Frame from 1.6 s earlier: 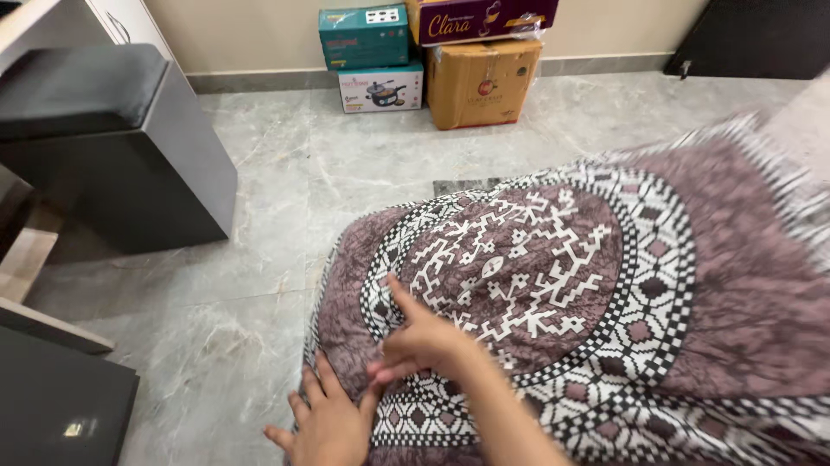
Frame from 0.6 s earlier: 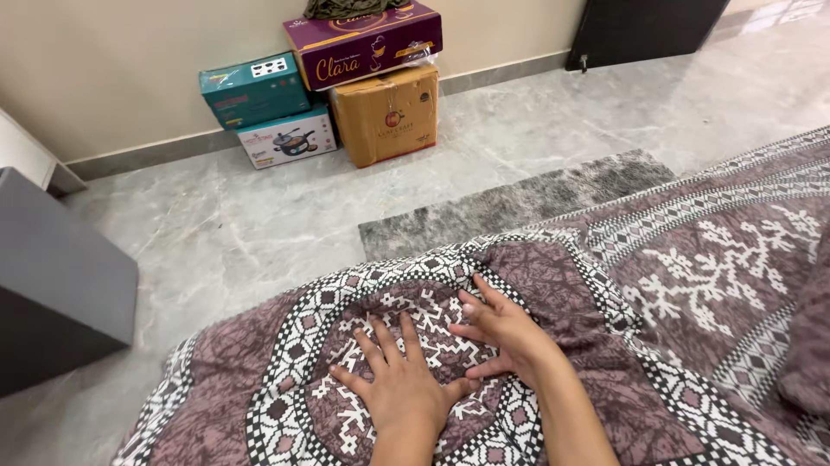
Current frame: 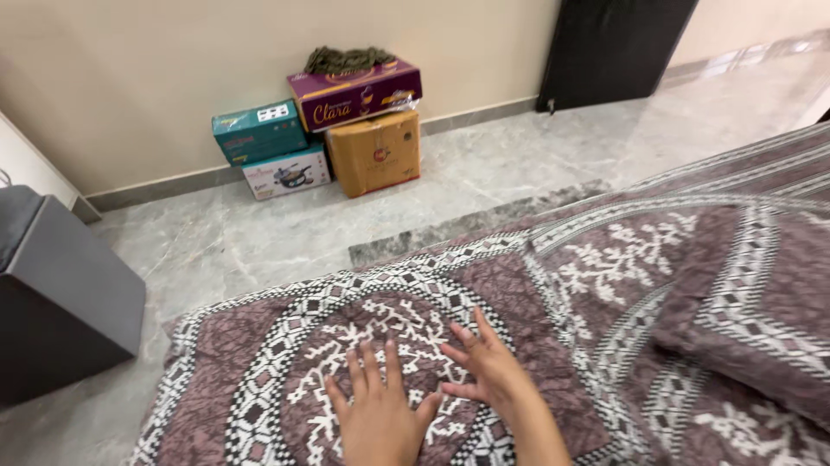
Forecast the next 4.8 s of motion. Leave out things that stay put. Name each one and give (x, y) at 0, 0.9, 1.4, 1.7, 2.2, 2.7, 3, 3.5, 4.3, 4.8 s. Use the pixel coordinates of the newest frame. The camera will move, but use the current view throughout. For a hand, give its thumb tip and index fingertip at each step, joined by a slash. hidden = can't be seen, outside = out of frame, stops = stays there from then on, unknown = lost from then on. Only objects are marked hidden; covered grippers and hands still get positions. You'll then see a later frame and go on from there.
mauve patterned pillow: (386, 384) (385, 358) (388, 360) (386, 358) (410, 372) (407, 388) (397, 401) (405, 371) (403, 352) (372, 353)
left hand: (442, 395)/(384, 338) (529, 431)/(477, 334) (540, 426)/(489, 337) (493, 452)/(448, 374) (420, 444)/(366, 369) (406, 431)/(364, 368) outside/(348, 415) outside outside (469, 447)/(419, 343)
right hand: (466, 324)/(480, 310) (499, 323)/(498, 310) (491, 360)/(498, 313) (458, 386)/(461, 369) (407, 424)/(406, 335) (418, 438)/(400, 355) (394, 465)/(402, 389) outside/(304, 447) (316, 458)/(320, 424) (491, 292)/(506, 272)

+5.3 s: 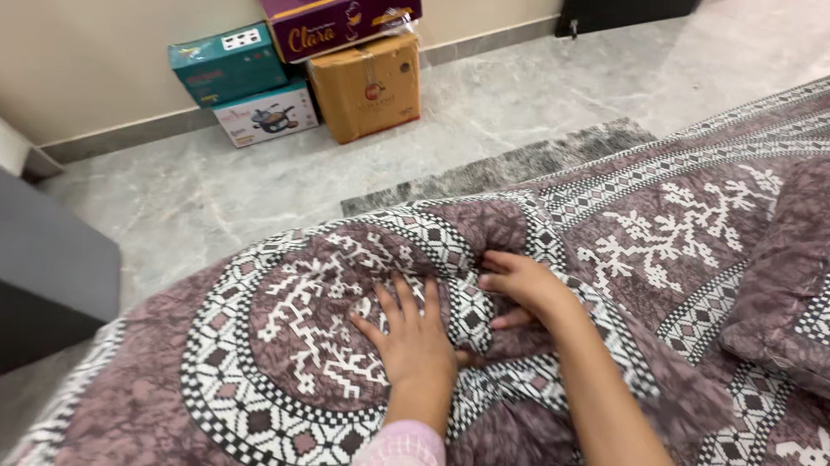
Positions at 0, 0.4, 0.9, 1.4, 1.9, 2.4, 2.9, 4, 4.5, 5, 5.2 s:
mauve patterned pillow: (361, 311) (372, 311) (370, 293) (406, 297) (407, 290) (408, 287) (433, 304) (444, 315) (473, 357) outside hidden
left hand: (472, 365)/(427, 276) (485, 367)/(437, 280) (420, 449)/(371, 382) (372, 444)/(309, 375) (367, 418)/(320, 363) outside/(249, 419) (344, 455)/(296, 388) (339, 366)/(322, 293) (386, 367)/(353, 290) (474, 415)/(461, 394) outside
right hand: (479, 281)/(486, 255) (478, 291)/(489, 254) (420, 372)/(407, 321) (366, 376)/(355, 354) (362, 417)/(365, 346) (318, 452)/(360, 328) (368, 411)/(347, 331) (353, 397)/(363, 318) outside/(424, 461) outside unknown

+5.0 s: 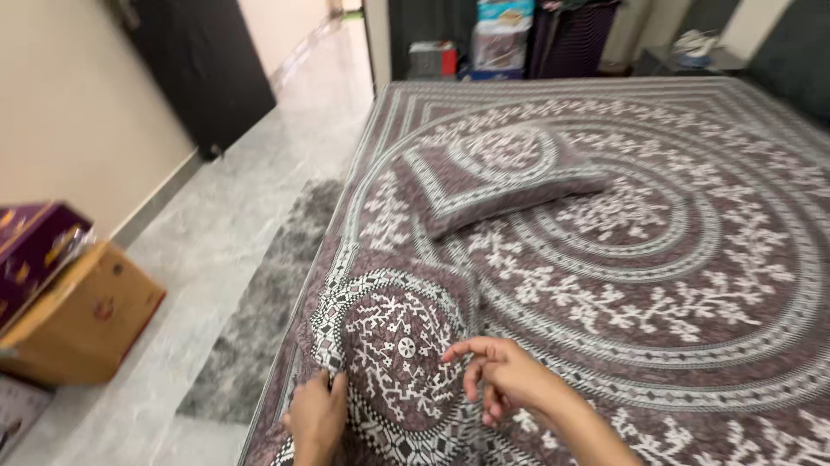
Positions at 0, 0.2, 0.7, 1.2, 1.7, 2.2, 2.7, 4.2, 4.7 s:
mauve patterned pillow: (405, 347) (471, 316) hidden hidden hidden hidden hidden outside outside
left hand: (342, 376)/(331, 379) (437, 272)/(423, 264) (827, 51)/(768, 90) outside outside outside outside outside outside
right hand: (485, 375)/(447, 363) (597, 328)/(567, 309) outside unknown

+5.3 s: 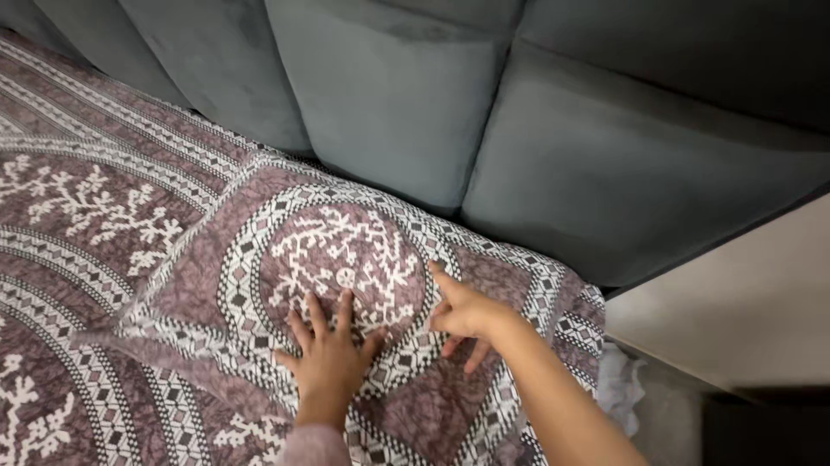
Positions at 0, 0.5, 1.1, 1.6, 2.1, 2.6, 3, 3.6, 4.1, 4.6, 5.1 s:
mauve patterned pillow: (345, 278) (354, 263) stops
left hand: (389, 328)/(351, 288) (295, 379)/(273, 336) unknown
right hand: (429, 328)/(435, 266) (475, 218)/(422, 156) unknown

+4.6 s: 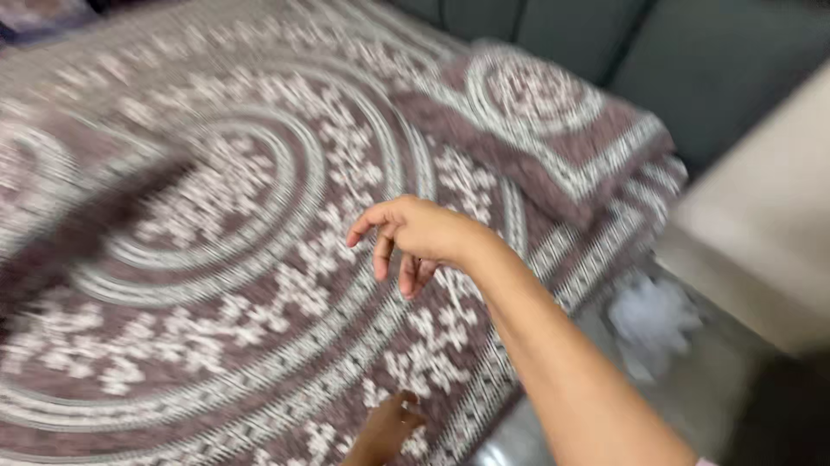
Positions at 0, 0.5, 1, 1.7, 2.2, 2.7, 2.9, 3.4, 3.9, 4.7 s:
left hand: (418, 416)/(411, 402) outside unknown
right hand: (394, 239)/(356, 239) outside unknown

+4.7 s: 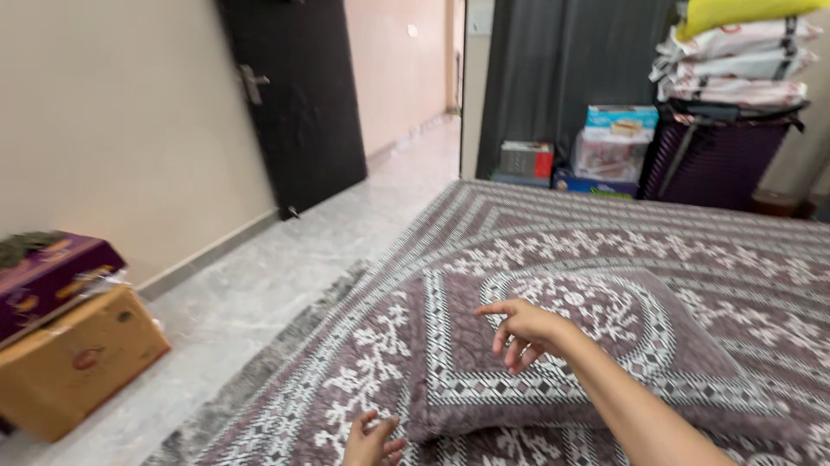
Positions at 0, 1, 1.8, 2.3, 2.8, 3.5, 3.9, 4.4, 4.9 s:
mauve patterned pillow: (577, 320) (238, 442) outside outside outside outside outside outside outside
left hand: (392, 418)/(373, 414) outside outside outside outside outside outside outside outside
right hand: (508, 336)/(479, 310) (430, 333)/(387, 283) outside outside outside/(227, 415) outside outside outside outside

